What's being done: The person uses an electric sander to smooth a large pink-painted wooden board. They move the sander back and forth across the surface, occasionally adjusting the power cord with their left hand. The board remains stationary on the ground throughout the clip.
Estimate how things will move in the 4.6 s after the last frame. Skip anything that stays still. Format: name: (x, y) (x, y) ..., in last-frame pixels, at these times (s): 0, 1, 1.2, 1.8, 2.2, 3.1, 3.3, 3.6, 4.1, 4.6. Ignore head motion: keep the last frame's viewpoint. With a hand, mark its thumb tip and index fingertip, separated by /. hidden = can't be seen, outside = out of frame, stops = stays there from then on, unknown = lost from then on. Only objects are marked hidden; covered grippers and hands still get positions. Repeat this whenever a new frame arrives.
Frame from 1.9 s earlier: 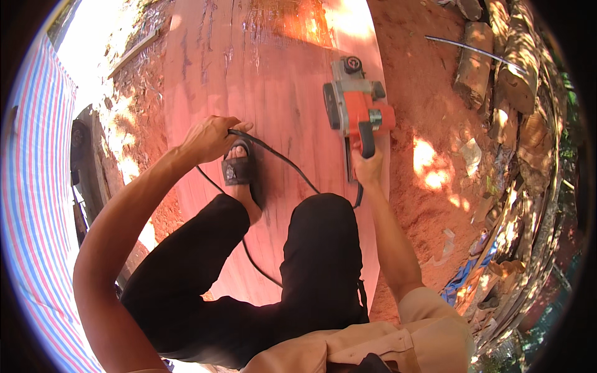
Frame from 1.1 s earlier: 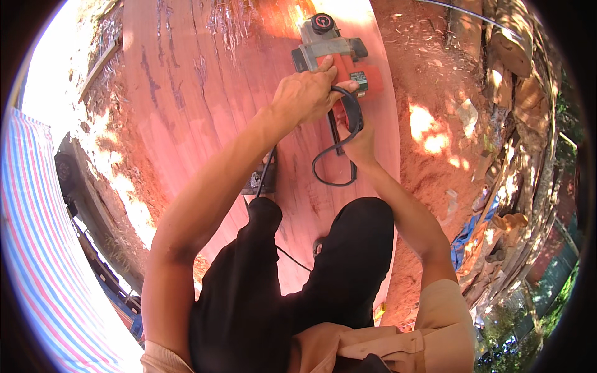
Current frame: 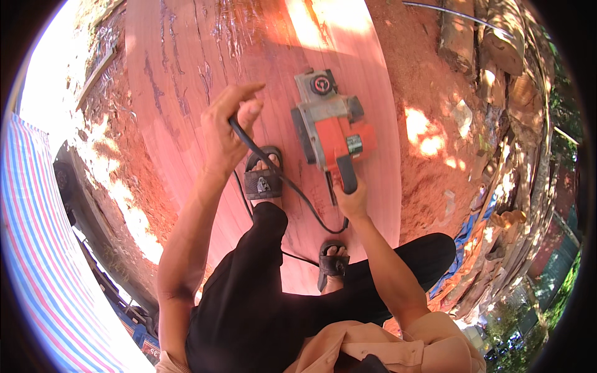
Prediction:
red and grey electric sander: (332, 131) (294, 25) (283, 6) (344, 102) (349, 121) (317, 12) (313, 9) (314, 61) (314, 161) hidden
black power cord: (275, 170) (288, 108) (266, 88) (293, 157) (323, 168) (283, 89) (256, 78) (219, 144) (239, 226) (202, 166)
left hand: (268, 100)/(259, 87) (295, 38)/(280, 32) (254, 28)/(248, 29) (300, 121)/(289, 100) (339, 153)/(333, 119) (280, 52)/(268, 47) (235, 42)/(237, 53) (162, 93)/(181, 103) (241, 192)/(222, 167) (149, 162)/(156, 149)
right hand: (335, 181)/(336, 174) (293, 70)/(295, 63) (280, 22)/(286, 19) (348, 152)/(350, 147) (351, 173)/(352, 166) outside outside (319, 103)/(320, 100) (316, 209)/(318, 202) (280, 28)/(287, 29)

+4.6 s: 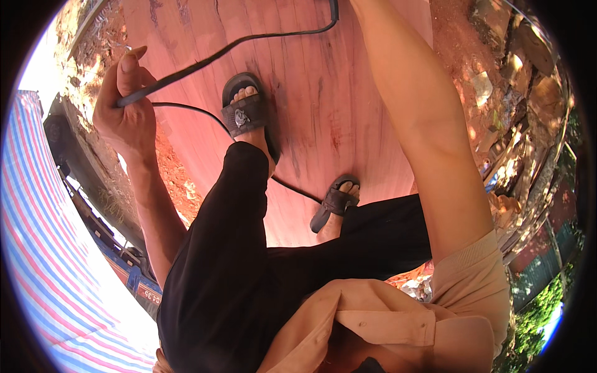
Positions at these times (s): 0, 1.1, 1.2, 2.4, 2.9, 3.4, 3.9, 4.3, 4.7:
red and grey electric sander: hidden (348, 62) (349, 59) (320, 119) (346, 176) (363, 199) (380, 146) (377, 171) (380, 196)
black power cord: (201, 65) (201, 132) (202, 125) (247, 179) (309, 235) (311, 205) (362, 184) (312, 190) (324, 204)
left hand: (131, 59)/(143, 50) (130, 154)/(123, 147) (131, 149)/(125, 142) (199, 163)/(197, 125) (303, 222)/(296, 197) (358, 223)/(360, 198) (376, 184)/(367, 150) (371, 203)/(371, 176) (381, 236)/(388, 212)
right hand: outside (350, 26)/(347, 33) (352, 30)/(349, 37) (307, 155)/(309, 149) (339, 208)/(345, 197) (352, 226)/(357, 222) (365, 158)/(369, 151) (366, 196)/(371, 190) (368, 225)/(372, 221)

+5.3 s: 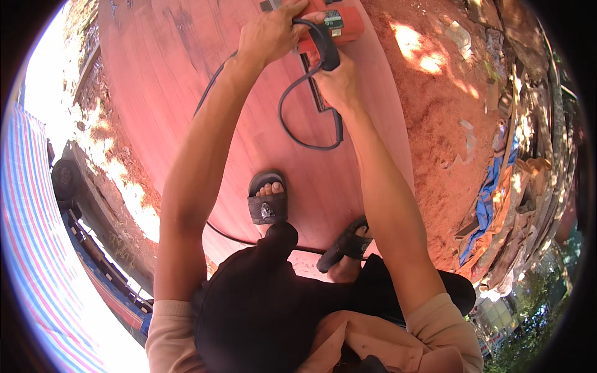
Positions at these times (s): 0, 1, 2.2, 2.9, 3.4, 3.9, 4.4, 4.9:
red and grey electric sander: (322, 24) (272, 19) (251, 49) (252, 60) (250, 86) (213, 15) (250, 109) (197, 17)
black power cord: (294, 86) (254, 75) (222, 146) (149, 228) (154, 216) (156, 196) (158, 165) (189, 129)
left hand: (319, 21)/(307, 6) (246, 8)/(240, 1) (229, 123)/(213, 92) (100, 213)/(118, 143) (121, 188)/(146, 132) (107, 208)/(129, 144) (121, 130)/(137, 96) (139, 65)/(144, 62)
right hand: (314, 70)/(316, 61) (268, 54)/(268, 46) (260, 97)/(262, 89) (268, 113)/(270, 109) (264, 144)/(265, 136) outside (262, 164)/(262, 156) (195, 30)/(198, 28)

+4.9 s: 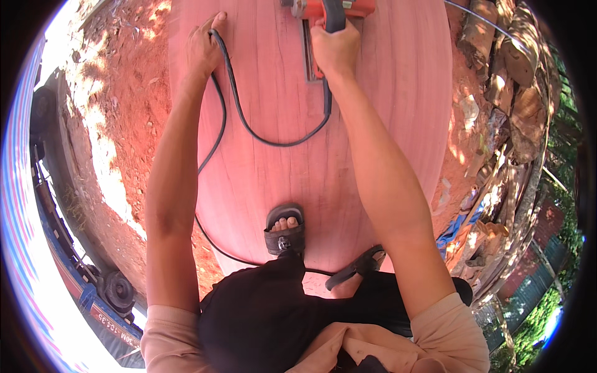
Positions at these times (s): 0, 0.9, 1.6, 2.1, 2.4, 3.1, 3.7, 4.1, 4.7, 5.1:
red and grey electric sander: (328, 13) (317, 44) (309, 17) (315, 112) (304, 11) outside (288, 45) outside outside outside
black power cord: (244, 121) (244, 130) (226, 120) (301, 162) (276, 70) outside (141, 72) (218, 23) (156, 21) (236, 46)
left hand: (223, 16)/(219, 15) (222, 26)/(230, 22) (217, 16)/(223, 14) (302, 159)/(308, 112) (289, 19)/(288, 3) outside (117, 21)/(153, 18) outside outside (243, 15)/outside
right hand: (318, 25)/(320, 23) (315, 99)/(316, 95) (305, 66)/(306, 65) (300, 174)/(308, 160) (285, 62)/(292, 49) outside (287, 104)/(288, 96) (265, 18)/(268, 14) outside (225, 55)/(234, 46)

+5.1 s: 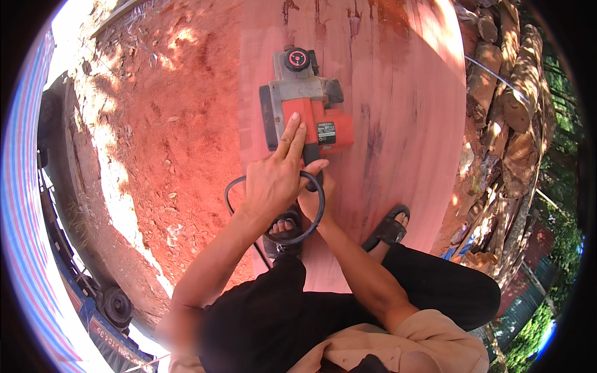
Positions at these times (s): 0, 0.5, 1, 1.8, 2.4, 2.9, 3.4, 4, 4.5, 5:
red and grey electric sander: (303, 114) (297, 10) (303, 31) outside (296, 68) (277, 29) outside (277, 15) outside (331, 105)
black power cord: (320, 196) (291, 126) (186, 244) (185, 230) (195, 222) (187, 231) (202, 224) (185, 229) (211, 226) (234, 205)
left hand: (325, 162)/(300, 125) (273, 65)/(264, 58) (107, 149)/(172, 111) (111, 174)/(173, 132) (169, 124)/(221, 109) (159, 131)/(211, 110) (142, 145)/(195, 114) (146, 136)/(195, 113) (152, 137)/(205, 113) (217, 110)/(262, 107)
right hand: (293, 174)/(300, 164) (286, 27)/(290, 27) (288, 73)/(292, 72) (294, 15)/(295, 15) (282, 125)/(286, 122) (270, 73)/(275, 69) (282, 2)/(287, 1) (271, 57)/(274, 52) (309, 34)/(313, 30) (320, 159)/(323, 154)

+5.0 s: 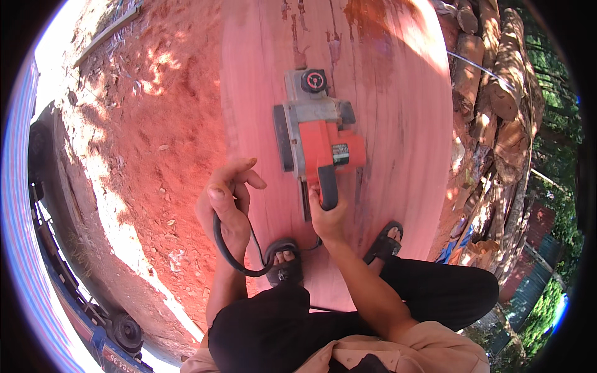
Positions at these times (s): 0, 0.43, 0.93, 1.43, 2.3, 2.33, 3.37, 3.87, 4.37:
red and grey electric sander: (317, 135) (303, 8) (326, 153) (310, 87) (348, 134) (345, 143) (324, 34) (354, 69) (350, 133)
black power cord: (238, 266) (270, 259) (294, 276) (333, 231) (352, 191) (350, 194) (298, 69) (341, 104) (350, 191)
left hand: (207, 184)/(250, 162) (190, 219)/(220, 180) (259, 215)/(251, 200) (318, 138)/(298, 150) (358, 157)/(343, 128) (354, 165)/(342, 134) outside outside (364, 161)/(352, 120)
right hand: (312, 190)/(314, 185) (298, 20)/(300, 16) (322, 195)/(326, 188) (303, 139)/(306, 130) (336, 189)/(339, 178) (334, 196)/(337, 184) (322, 16)/(322, 18) (350, 115)/(351, 113) (339, 190)/(341, 175)

